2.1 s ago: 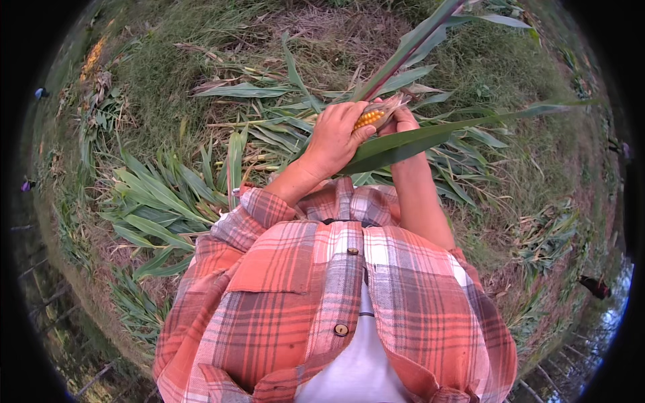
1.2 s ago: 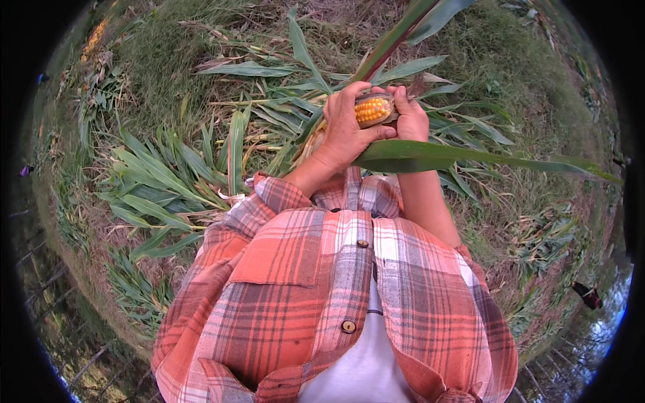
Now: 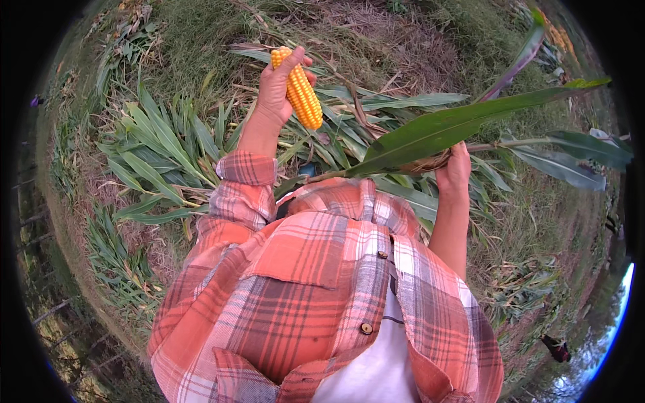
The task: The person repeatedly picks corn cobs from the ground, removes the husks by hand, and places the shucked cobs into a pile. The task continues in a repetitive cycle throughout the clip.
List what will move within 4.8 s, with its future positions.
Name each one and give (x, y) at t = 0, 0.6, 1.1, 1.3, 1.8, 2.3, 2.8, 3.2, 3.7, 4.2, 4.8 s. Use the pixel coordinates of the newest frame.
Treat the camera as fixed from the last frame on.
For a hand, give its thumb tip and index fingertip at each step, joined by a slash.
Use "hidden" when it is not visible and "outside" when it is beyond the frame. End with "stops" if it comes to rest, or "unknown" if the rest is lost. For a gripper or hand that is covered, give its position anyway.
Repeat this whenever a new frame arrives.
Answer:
yellow corn cob: (298, 89) (286, 163) (242, 247) (262, 280) (267, 151) (415, 155) hidden hidden hidden hidden hidden
leafy corn stalk: (433, 156) (399, 76) (224, 189) (212, 224) (184, 168) stops
left hand: (298, 51)/(300, 56) (316, 154)/(301, 141) (241, 226)/(238, 229) (248, 259)/(248, 261) (270, 126)/(265, 125) (343, 105)/(345, 105) (266, 227)/(269, 228) (274, 187)/(277, 189) (315, 212)/(309, 213) (320, 205)/(312, 199) (321, 196)/(313, 191)
right hand: (455, 132)/(449, 127) (373, 15)/(364, 11) (283, 101)/(279, 83) (360, 139)/(361, 133) (324, 158)/(321, 125) (419, 159)/(415, 152) (420, 157)/(412, 157) (171, 126)/(164, 126) (392, 206)/(394, 206) (363, 163)/(367, 160) (376, 134)/(380, 130)

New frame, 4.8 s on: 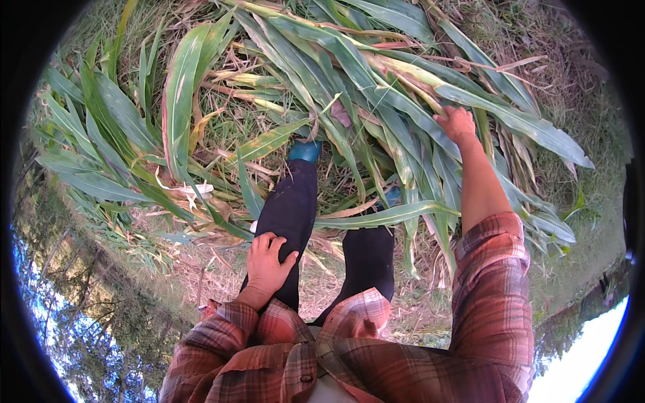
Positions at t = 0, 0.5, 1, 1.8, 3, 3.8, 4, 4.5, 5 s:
large yellow corn cob: (403, 73) (423, 235) outside hidden hidden hidden hidden hidden hidden
long leafy corn stalk: (421, 93) (413, 238) outside hidden hidden hidden hidden hidden outside
left hand: (295, 254)/(284, 240) (310, 245)/(292, 222) outside unknown
right hand: (436, 119)/(445, 110) (427, 279)/(438, 268) outside unknown

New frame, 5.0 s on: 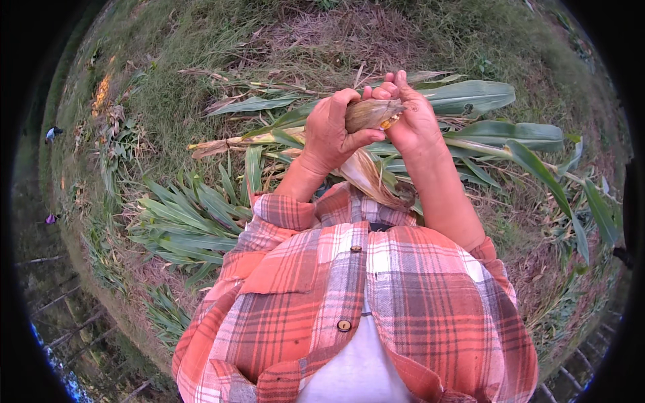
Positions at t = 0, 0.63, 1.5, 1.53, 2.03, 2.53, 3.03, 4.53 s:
large yellow corn cob: (371, 115) (301, 115) (329, 119) (330, 119) (376, 110) (381, 120) (377, 118) (479, 108)
long leafy corn stalk: (388, 147) (369, 151) (380, 154) (380, 154) (379, 149) (383, 163) (391, 169) (326, 131)
left hand: (385, 142)/(355, 94) (287, 106)/(291, 89) (299, 92)/(318, 91) (293, 91)/(313, 94) (281, 122)/(296, 124) (370, 174)/(367, 127) (387, 167)/(373, 149) (301, 116)/(296, 119)
right hand: (405, 69)/(390, 78) (352, 159)/(353, 151) (318, 137)/(331, 96) (320, 136)/(333, 95) (399, 96)/(396, 77) (393, 116)/(382, 85) (362, 115)/(381, 87) (493, 128)/(448, 108)

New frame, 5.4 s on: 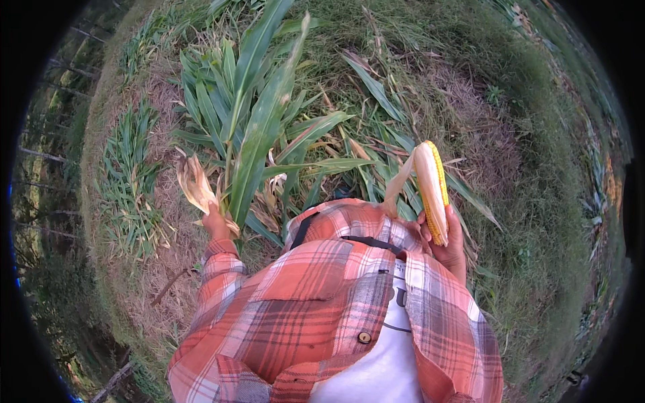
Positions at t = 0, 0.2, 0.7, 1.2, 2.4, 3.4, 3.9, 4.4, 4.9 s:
large yellow corn cob: (431, 191) (429, 185) (413, 171) (418, 194) (405, 1) hidden hidden hidden hidden
long leafy corn stalk: (230, 166) (234, 157) (236, 128) (236, 128) (236, 128) (236, 128) (236, 128) (236, 128) hidden
short yellow corn cob: (360, 152) (360, 152) (360, 152) (360, 152) (360, 152) (360, 152) (360, 152) (381, 160) (428, 208)
slender leafy corn stalk: hidden hidden hidden hidden hidden (371, 207) (371, 207) (382, 213) (463, 286)
left hand: (211, 200)/(212, 206) (220, 207)/(208, 220) (405, 164)/(413, 137) (382, 158)/(395, 161) (284, 219)/(281, 221) (334, 219)/(331, 216) (337, 224)/(336, 217) (354, 209)/(355, 195) (402, 216)/(397, 215)
right hand: (452, 205)/(425, 205) (450, 196)/(424, 194) (420, 197)/(424, 175) (441, 206)/(423, 193) (477, 87)/(447, 68) (392, 255)/(389, 257) (370, 211)/(379, 207) (384, 223)/(386, 220) (465, 279)/(468, 274)

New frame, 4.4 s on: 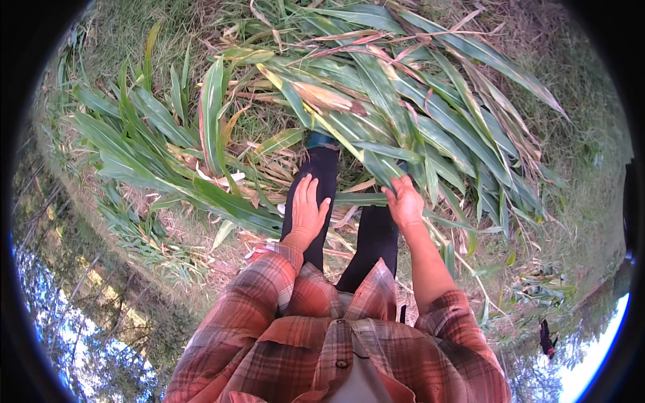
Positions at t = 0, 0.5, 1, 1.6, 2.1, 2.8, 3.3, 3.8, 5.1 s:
short yellow corn cob: (324, 98) (432, 313) (498, 339) (443, 398) (418, 398) (409, 383) (509, 376) (488, 327) (461, 323)
slender leafy corn stalk: (378, 173) (499, 347) (549, 382) outside outside outside outside outside outside
left hand: (327, 200)/(317, 178) (392, 267)/(391, 228) (459, 382)/(487, 363) outside outside outside outside outside outside
right hand: (385, 192)/(388, 182) (491, 370)/(501, 361) outside/(535, 391) outside outside outside (572, 359)/(577, 348) (546, 387)/(550, 381) (528, 362)/(514, 383)

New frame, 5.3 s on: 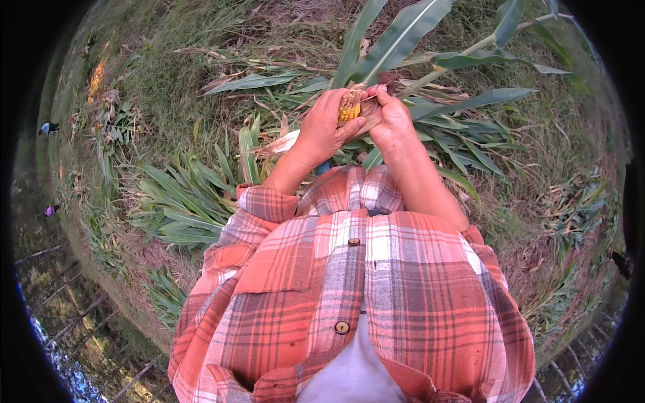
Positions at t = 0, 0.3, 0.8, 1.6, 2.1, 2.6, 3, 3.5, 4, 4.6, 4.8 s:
short yellow corn cob: (350, 107) (345, 116) (314, 84) (354, 71) (319, 101) (281, 145) (298, 176) (301, 275) (263, 133) (94, 93) hidden
slender leafy corn stalk: (405, 91) (405, 101) (383, 86) (479, 93) (436, 90) (400, 59) (169, 249) (228, 250) (140, 273) stops
left hand: (359, 113)/(348, 91) (361, 127)/(351, 104) (316, 65)/(306, 61) (361, 36)/(374, 46) (335, 57)/(352, 68) (299, 150)/(293, 116) (313, 191)/(291, 164) (312, 265)/(295, 268) (244, 138)/(259, 125) (249, 189)/(253, 186) (256, 183)/(262, 180)
right hand: (381, 85)/(374, 88) (380, 88)/(373, 91) (371, 117)/(387, 95) (343, 123)/(349, 100) (336, 135)/(344, 107) (359, 90)/(367, 82) (253, 106)/(263, 94) (251, 248)/(236, 223) (276, 140)/(265, 114) (177, 24)/(149, 63) (103, 152)/(103, 155)

